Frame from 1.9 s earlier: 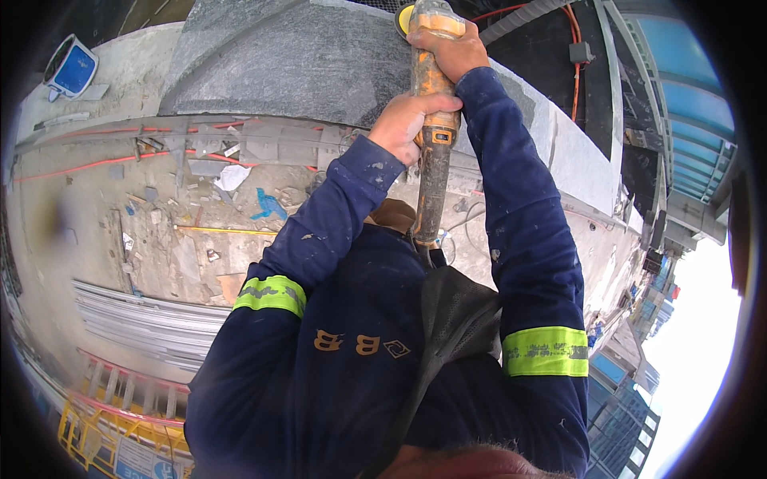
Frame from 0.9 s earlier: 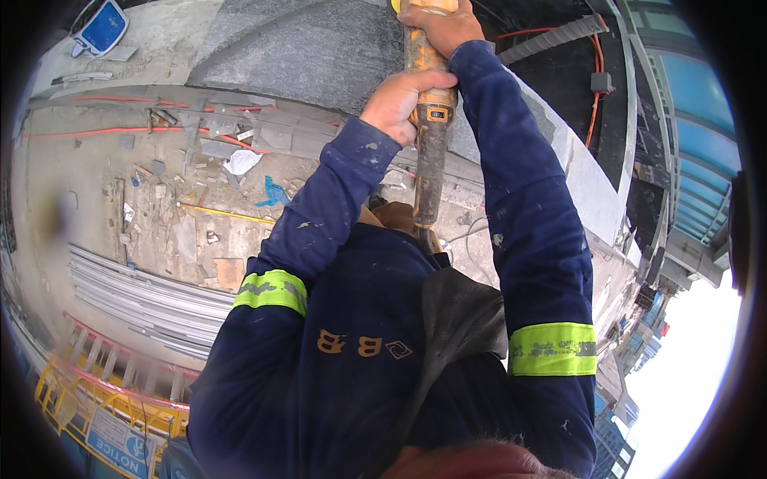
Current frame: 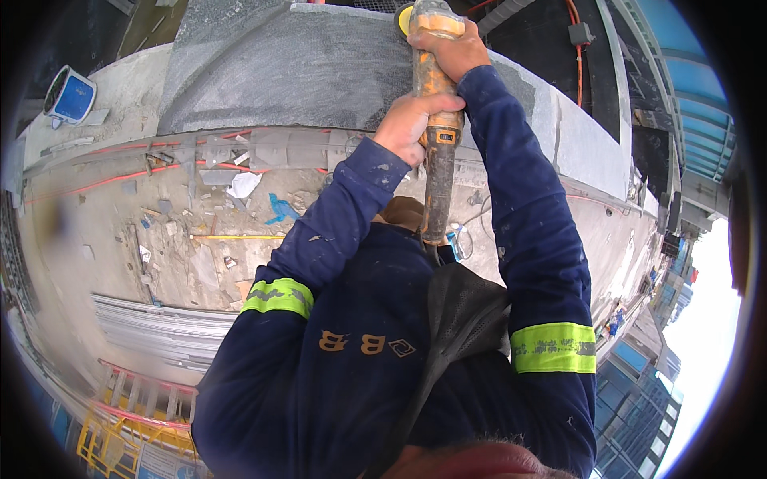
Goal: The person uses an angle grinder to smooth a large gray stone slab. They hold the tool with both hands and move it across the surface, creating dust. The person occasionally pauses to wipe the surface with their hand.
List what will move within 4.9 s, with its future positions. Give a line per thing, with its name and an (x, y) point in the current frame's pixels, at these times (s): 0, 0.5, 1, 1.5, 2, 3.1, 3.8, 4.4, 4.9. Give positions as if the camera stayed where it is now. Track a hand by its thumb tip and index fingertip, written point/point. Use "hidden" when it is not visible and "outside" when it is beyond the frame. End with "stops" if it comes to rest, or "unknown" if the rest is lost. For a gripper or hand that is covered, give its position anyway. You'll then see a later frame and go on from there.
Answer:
orange and gray angle grinder: (437, 91) (493, 123) (489, 103) (326, 108) (281, 288) (414, 137) (555, 192) (557, 185) (539, 161)
left hand: (457, 98)/(458, 101) (510, 143)/(502, 124) (502, 157)/(489, 111) (388, 176)/(331, 98) (363, 306)/(265, 219) (443, 209)/(411, 136) (545, 235)/(544, 186) (553, 225)/(549, 186) (549, 190)/(545, 167)
right hand: (409, 41)/(457, 25) (487, 67)/(521, 65) (516, 258)/(526, 261) (458, 253)/(460, 253) (465, 225)/(469, 223) (562, 219)/(573, 203) (572, 178)/(597, 148) (570, 166)/(594, 154) (544, 125)/(566, 116)

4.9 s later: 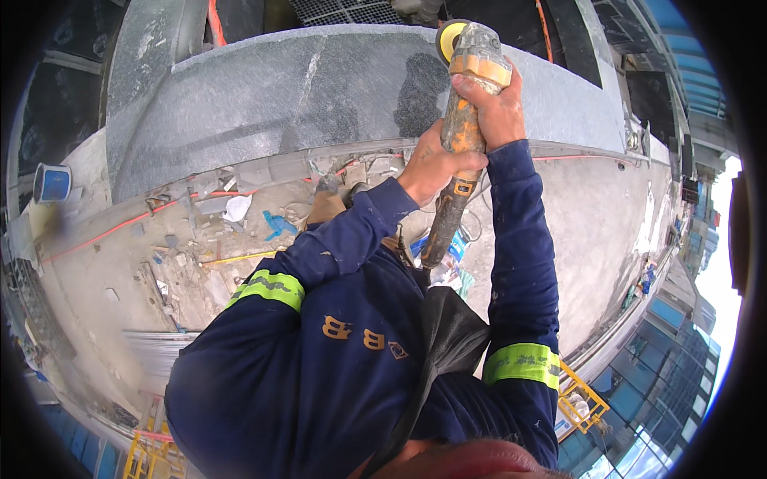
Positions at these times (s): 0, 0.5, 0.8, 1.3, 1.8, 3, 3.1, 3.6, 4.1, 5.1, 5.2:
orange and gray angle grinder: (465, 126) (420, 106) (386, 97) (387, 103) (380, 102) (381, 109) (388, 109) (380, 107) (379, 109) (390, 105) (388, 111)
left hand: (481, 158)/(476, 130) (441, 131)/(435, 110) (410, 117)/(403, 95) (410, 122)/(404, 102) (404, 123)/(401, 106) (400, 131)/(404, 118) (407, 132)/(408, 116) (403, 132)/(403, 116) (402, 132)/(404, 116) (411, 131)/(411, 115) (410, 135)/(409, 119)
right hand: (455, 80)/(497, 62) (395, 66)/(448, 38) (352, 60)/(408, 20) (353, 67)/(406, 29) (351, 66)/(405, 30) (346, 74)/(403, 30) (353, 72)/(409, 29) (349, 72)/(403, 31) (348, 73)/(403, 31) (357, 67)/(410, 26) (355, 73)/(407, 31)

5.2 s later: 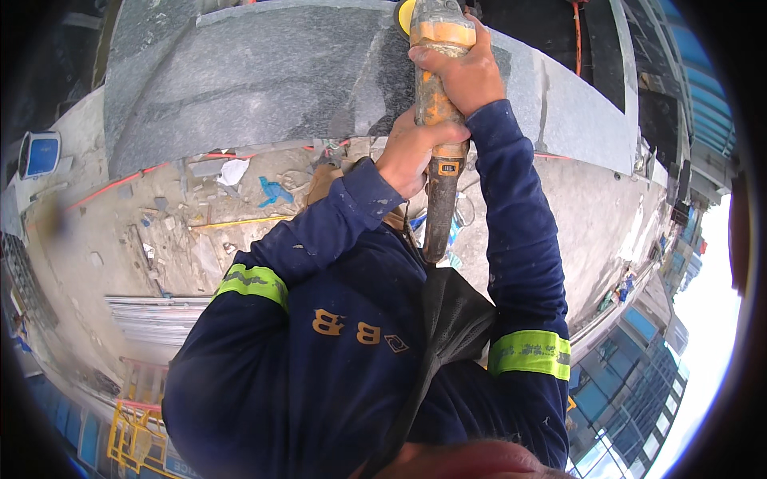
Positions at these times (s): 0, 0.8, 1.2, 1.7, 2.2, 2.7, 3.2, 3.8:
orange and gray angle grinder: (441, 102) (449, 108) (441, 106) (441, 103) (449, 91) (448, 83) stops
left hand: (463, 133)/(461, 114) (467, 138)/(467, 118) (461, 140)/(458, 115) (466, 126)/(462, 105) (473, 122)/(468, 97) (474, 102)/(469, 83) (474, 97)/(473, 82) (471, 102)/(469, 87)
right hand: (413, 55)/(469, 21) (419, 62)/(471, 25) (409, 61)/(461, 22) (412, 60)/(461, 12) (415, 47)/(462, 1) (413, 40)/outside (413, 31)/outside (413, 38)/outside

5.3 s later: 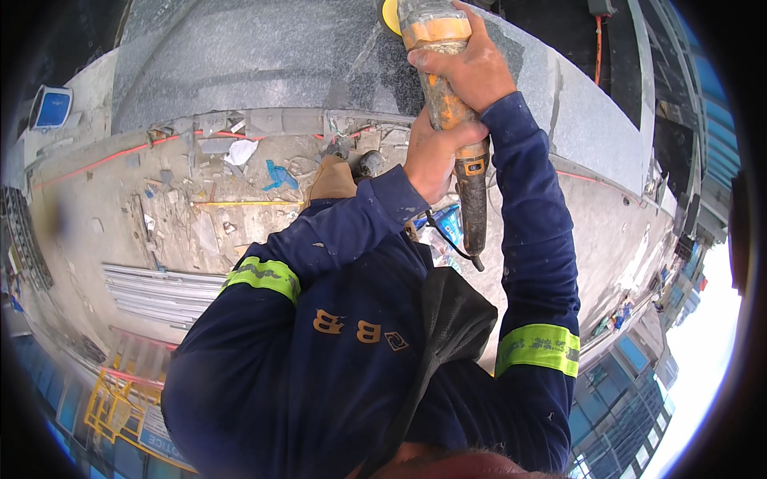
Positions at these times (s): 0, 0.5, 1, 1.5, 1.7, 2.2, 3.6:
orange and gray angle grinder: (451, 99) (450, 88) (452, 95) (454, 104) (457, 99) (457, 99) (462, 77)
left hand: (481, 127)/(473, 99) (475, 114)/(476, 96) (478, 123)/(476, 100) (480, 127)/(476, 103) (483, 129)/(480, 104) (484, 128)/(475, 99) (487, 101)/(483, 81)
right hand: (418, 56)/(464, 7) (414, 45)/outside (414, 52)/(459, 0) (418, 60)/(463, 6) (421, 57)/(469, 5) (420, 53)/(470, 6) (428, 35)/outside

